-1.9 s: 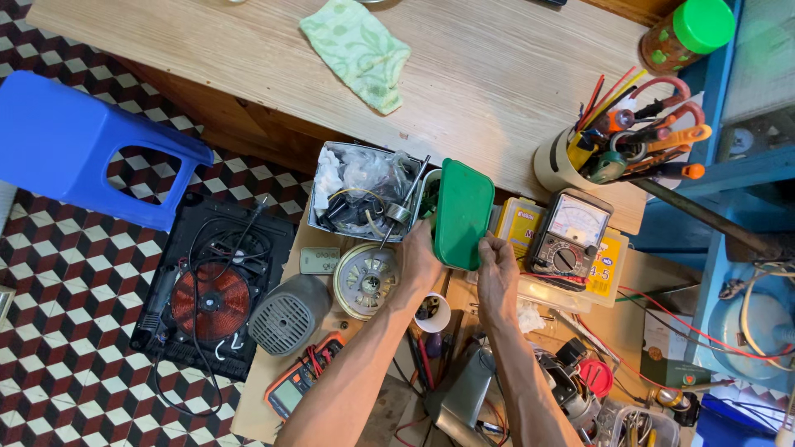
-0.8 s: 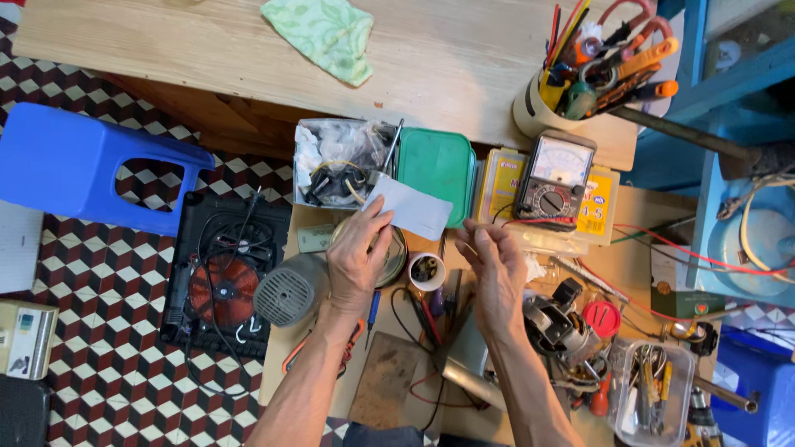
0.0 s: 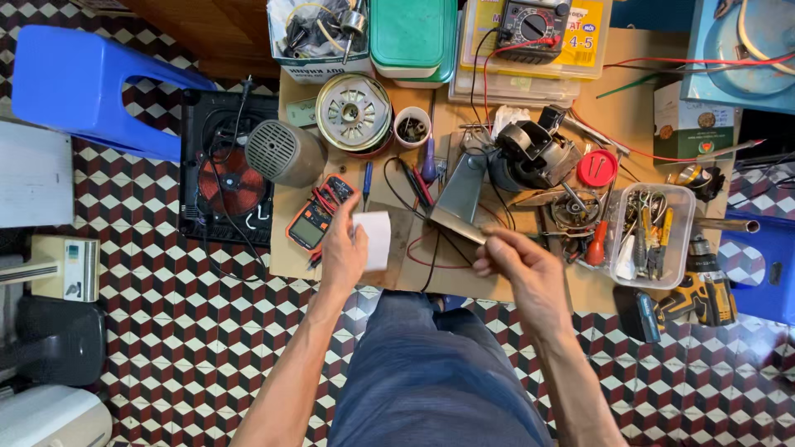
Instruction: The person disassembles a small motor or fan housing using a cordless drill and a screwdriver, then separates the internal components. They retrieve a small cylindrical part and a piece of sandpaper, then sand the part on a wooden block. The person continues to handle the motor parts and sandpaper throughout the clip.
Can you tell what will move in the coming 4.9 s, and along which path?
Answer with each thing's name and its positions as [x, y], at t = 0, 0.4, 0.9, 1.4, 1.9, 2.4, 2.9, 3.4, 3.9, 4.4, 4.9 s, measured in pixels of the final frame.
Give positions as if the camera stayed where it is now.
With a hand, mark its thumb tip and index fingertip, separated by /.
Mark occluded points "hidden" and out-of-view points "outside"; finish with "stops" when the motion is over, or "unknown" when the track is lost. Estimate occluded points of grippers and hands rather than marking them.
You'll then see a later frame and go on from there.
white sandpaper piece: [371, 240] [379, 248] [385, 241] [392, 237] [382, 228] [381, 247] [374, 269] [611, 238] [738, 147] [712, 127] [716, 133]
flat wooden block: [390, 246] [390, 246] [390, 246] [396, 225] [384, 216] [386, 236] [378, 258] [635, 227] [735, 144] [721, 130] [722, 137]
small cylindrical metal part: hidden [434, 269] [417, 249] [441, 286] [513, 345] [554, 321] [602, 294] [656, 262] [737, 140] outside outside
left hand: [361, 224]/[356, 191] [367, 236]/[359, 205] [378, 268]/[377, 239] [391, 246]/[369, 219] [386, 240]/[370, 230] [384, 259]/[350, 241] [374, 284]/[369, 268] [613, 257]/[567, 221] [759, 150]/[709, 154] [710, 133]/[680, 128] [714, 138]/[680, 132]
right hand: [495, 245]/[485, 232] [448, 273]/[438, 268] [429, 248]/[418, 245] [452, 293]/[449, 284] [524, 349]/[510, 339] [407, 261]/[403, 265] [415, 276]/[409, 280] [676, 267]/[661, 260] [758, 141]/[734, 140] outside outside

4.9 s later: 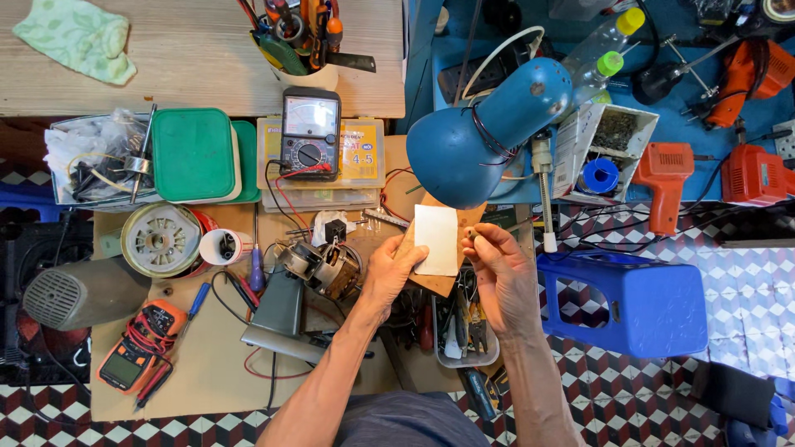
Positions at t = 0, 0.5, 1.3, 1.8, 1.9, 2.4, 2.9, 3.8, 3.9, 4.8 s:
small cylindrical metal part: [472, 232] [470, 229] [436, 227] [440, 228] hidden hidden hidden hidden hidden hidden
right hand: [482, 243]/[480, 229] [474, 236]/[476, 222] [439, 235]/[439, 221] [442, 232]/[446, 223] [442, 233]/[446, 227] [437, 240]/[444, 233] [438, 239]/[443, 232] stops

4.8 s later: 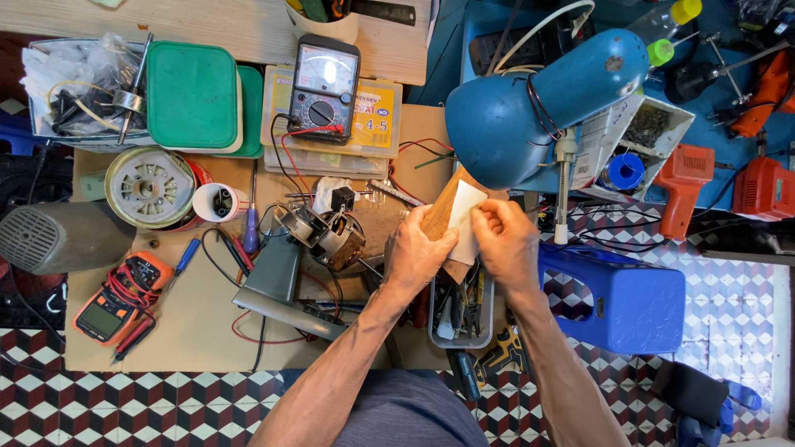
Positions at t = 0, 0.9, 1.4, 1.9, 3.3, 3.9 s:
right hand: [468, 219]/[473, 214] [467, 218]/[471, 214] [473, 216]/[478, 212] [501, 210]/[495, 204] [491, 216]/[494, 200] [462, 224]/[467, 211]

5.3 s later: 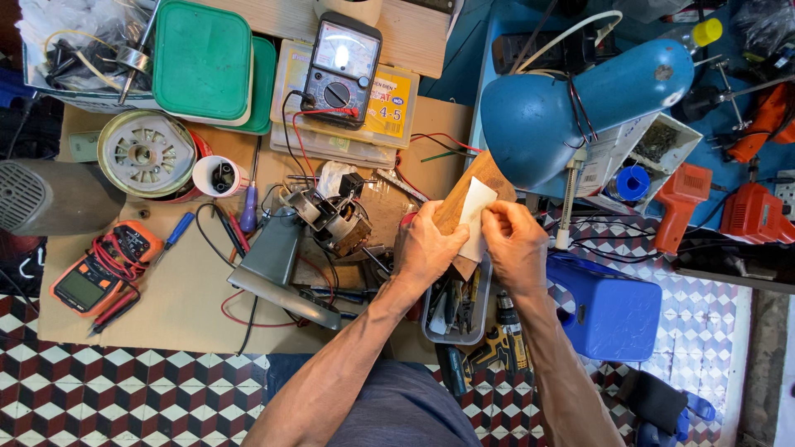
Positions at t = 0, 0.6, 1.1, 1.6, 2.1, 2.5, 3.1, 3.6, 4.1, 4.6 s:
right hand: [482, 217]/[486, 213] [482, 218]/[486, 213] [484, 217]/[488, 212] [483, 223]/[488, 218] [483, 222]/[486, 218] [484, 216]/[487, 211] [473, 222]/[479, 215] [480, 216]/[485, 211] [519, 203]/[515, 193] [526, 208]/[515, 202]

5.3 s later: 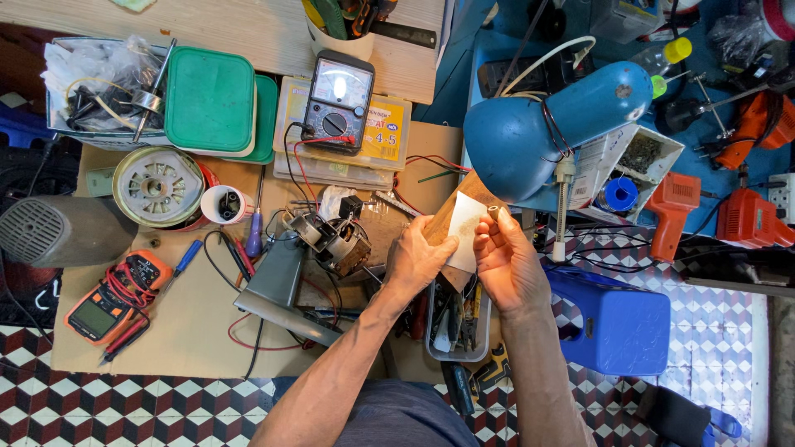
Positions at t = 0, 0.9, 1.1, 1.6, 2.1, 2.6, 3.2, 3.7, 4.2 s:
small cylindrical metal part: [493, 210] [493, 211] [490, 213] [469, 222] [458, 224] hidden hidden hidden hidden
right hand: [505, 216]/[498, 211] [506, 220]/[517, 196] [499, 222]/[509, 198] [471, 233]/[485, 207] [467, 233]/[474, 212] [456, 231]/[462, 226] [458, 236]/[464, 229] [459, 234]/[464, 229] [459, 233]/[461, 223]

